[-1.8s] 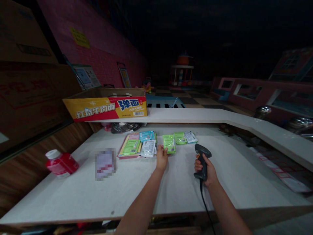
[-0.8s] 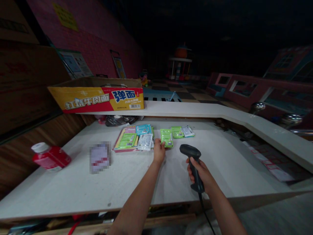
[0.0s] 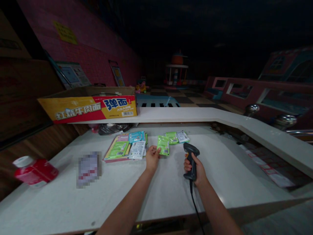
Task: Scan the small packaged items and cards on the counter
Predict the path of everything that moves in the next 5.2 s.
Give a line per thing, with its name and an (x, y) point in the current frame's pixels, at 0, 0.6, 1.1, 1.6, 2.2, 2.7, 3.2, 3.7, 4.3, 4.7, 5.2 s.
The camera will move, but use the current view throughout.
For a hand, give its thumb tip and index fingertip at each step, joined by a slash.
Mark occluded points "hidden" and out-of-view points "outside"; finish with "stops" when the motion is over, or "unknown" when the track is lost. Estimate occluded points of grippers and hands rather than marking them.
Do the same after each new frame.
black barcode scanner: (191, 159) (191, 158) (191, 158) (191, 158) (192, 159) (192, 160) (193, 160) (192, 160) (190, 163) (180, 176) (185, 170)
green packet: (163, 146) (180, 133) (182, 136) stops
white packet: (137, 150) (137, 150) (137, 150) (137, 150) (137, 150) (141, 149) (143, 149) (164, 154) (158, 149) stops
left hand: (161, 147)/(158, 149) (180, 134)/(177, 133) (177, 140)/(177, 140) (179, 144)/(182, 138) (153, 145)/(154, 141) (142, 153)/(136, 150) (146, 154)/(142, 147) (165, 154)/(162, 156) (160, 153)/(157, 152) stops
right hand: (191, 153)/(188, 156) (191, 152)/(187, 155) (191, 151)/(188, 154) (191, 151)/(187, 154) (191, 154)/(188, 156) (191, 155)/(189, 157) (191, 155)/(189, 156) (191, 155)/(189, 156) (187, 159)/(183, 160) (174, 170)/(173, 174) (181, 163)/(178, 167)

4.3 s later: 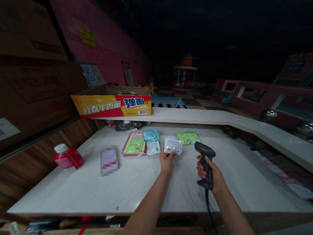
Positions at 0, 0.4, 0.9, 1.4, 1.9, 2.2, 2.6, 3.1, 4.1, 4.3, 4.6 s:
black barcode scanner: (206, 162) (197, 172) (201, 167) (205, 159) (204, 158) (204, 158) (204, 157) (204, 157) (205, 161) stops
white packet: (173, 146) (171, 146) (171, 146) (175, 148) (182, 136) (183, 135) stops
green packet: (135, 144) (135, 144) (135, 144) (135, 144) (135, 144) (135, 144) (135, 144) (135, 144) (135, 141) (139, 141) (171, 146)
left hand: (175, 151)/(171, 149) (175, 151)/(172, 150) (175, 151)/(171, 150) (175, 149)/(173, 149) (180, 137)/(178, 138) (179, 135)/(178, 135) (183, 145)/(180, 137) (182, 142)/(182, 137) (135, 147)/(128, 141) (138, 143)/(136, 141) (172, 147)/(168, 146)
right hand: (203, 157)/(199, 158) (193, 166)/(190, 170) (198, 161)/(193, 164) (205, 153)/(201, 155) (204, 152)/(199, 154) (203, 151)/(199, 154) (203, 151)/(199, 154) (203, 152)/(200, 154) (204, 156)/(202, 157) stops

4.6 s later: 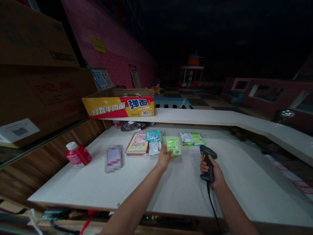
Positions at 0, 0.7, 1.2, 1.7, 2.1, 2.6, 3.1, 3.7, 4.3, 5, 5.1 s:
black barcode scanner: (208, 162) (202, 165) (203, 173) (206, 161) (209, 159) (210, 158) (209, 158) (209, 158) stops
green packet: (173, 146) (175, 143) (175, 144) (176, 143) (180, 139) (196, 134) (197, 136) stops
pink packet: (140, 138) (140, 138) (140, 138) (140, 138) (140, 138) (140, 138) (140, 138) (140, 138) (142, 136) (138, 130) (147, 130)
left hand: (173, 147)/(170, 146) (176, 147)/(173, 143) (175, 147)/(173, 144) (175, 147)/(173, 146) (180, 144)/(176, 144) (196, 134)/(194, 133) (194, 139)/(193, 137) (191, 141)/(192, 137) (143, 136)/(138, 136) (136, 133)/(135, 131) (145, 132)/(143, 131)
right hand: (207, 156)/(204, 157) (199, 158)/(197, 161) (197, 166)/(197, 171) (206, 153)/(201, 156) (210, 154)/(206, 155) (211, 152)/(207, 154) (210, 152)/(206, 154) (209, 153)/(205, 155) stops

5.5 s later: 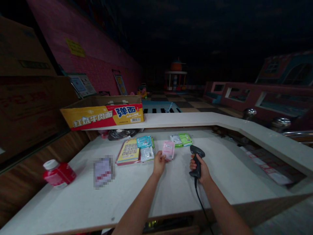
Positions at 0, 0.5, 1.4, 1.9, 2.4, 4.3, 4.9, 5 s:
black barcode scanner: (197, 160) (191, 169) (195, 160) (195, 157) (194, 157) (196, 159) (192, 162) (191, 166)
pink packet: (168, 150) (165, 150) (166, 150) (168, 146) (176, 136) stops
blue packet: (144, 142) (144, 142) (144, 142) (144, 142) (144, 142) (159, 139) (167, 149) (167, 150)
left hand: (167, 154)/(166, 154) (163, 154)/(162, 155) (165, 154)/(164, 156) (167, 149)/(165, 151) (175, 137)/(173, 137) (157, 142)/(155, 141) (165, 154)/(163, 154) (165, 154)/(164, 154)
right hand: (195, 155)/(193, 156) (185, 166)/(186, 169) (193, 154)/(190, 157) (196, 153)/(192, 155) (195, 152)/(192, 154) (196, 154)/(192, 155) (189, 156)/(188, 160) (186, 160)/(186, 164)

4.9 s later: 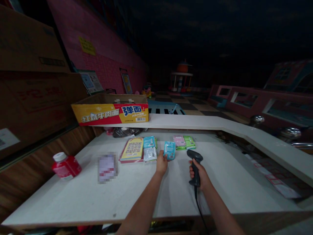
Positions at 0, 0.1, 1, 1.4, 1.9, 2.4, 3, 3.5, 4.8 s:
black barcode scanner: (195, 165) (194, 169) (193, 175) (195, 163) (198, 162) stops
blue packet: (170, 150) (170, 151) (170, 150) (171, 150) (178, 143) (189, 138) stops
blue packet: (149, 142) (149, 142) (149, 142) (149, 142) (149, 142) (149, 142) (149, 142) (149, 142) (173, 149)
left hand: (168, 155)/(166, 154) (168, 155)/(166, 154) (168, 155)/(167, 154) (169, 154)/(168, 154) (176, 146)/(175, 147) (188, 140)/(187, 139) (176, 142)/(176, 145) (154, 143)/(150, 142) (170, 149)/(168, 150)
right hand: (192, 159)/(190, 162) (189, 163)/(188, 166) (188, 170)/(187, 173) (195, 157)/(190, 161) (200, 157)/(195, 159) stops

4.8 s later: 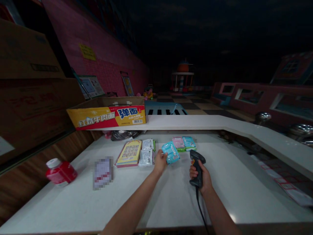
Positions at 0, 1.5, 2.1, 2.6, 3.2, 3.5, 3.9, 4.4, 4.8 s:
black barcode scanner: (197, 166) (192, 176) (194, 166) stops
blue packet: (171, 152) (169, 155) (170, 152) (179, 138) (178, 141) stops
left hand: (168, 152)/(167, 153) (166, 156)/(165, 158) (169, 154)/(167, 155) (176, 140)/(174, 138) (173, 142)/(174, 140) (160, 148)/(161, 146) (149, 161)/(143, 151) (149, 161)/(143, 150) (152, 159)/(149, 147)
right hand: (197, 161)/(193, 163) (186, 170)/(186, 174) (194, 160)/(190, 163) (194, 159)/(190, 162) (194, 159)/(190, 162) (194, 161)/(190, 163) stops

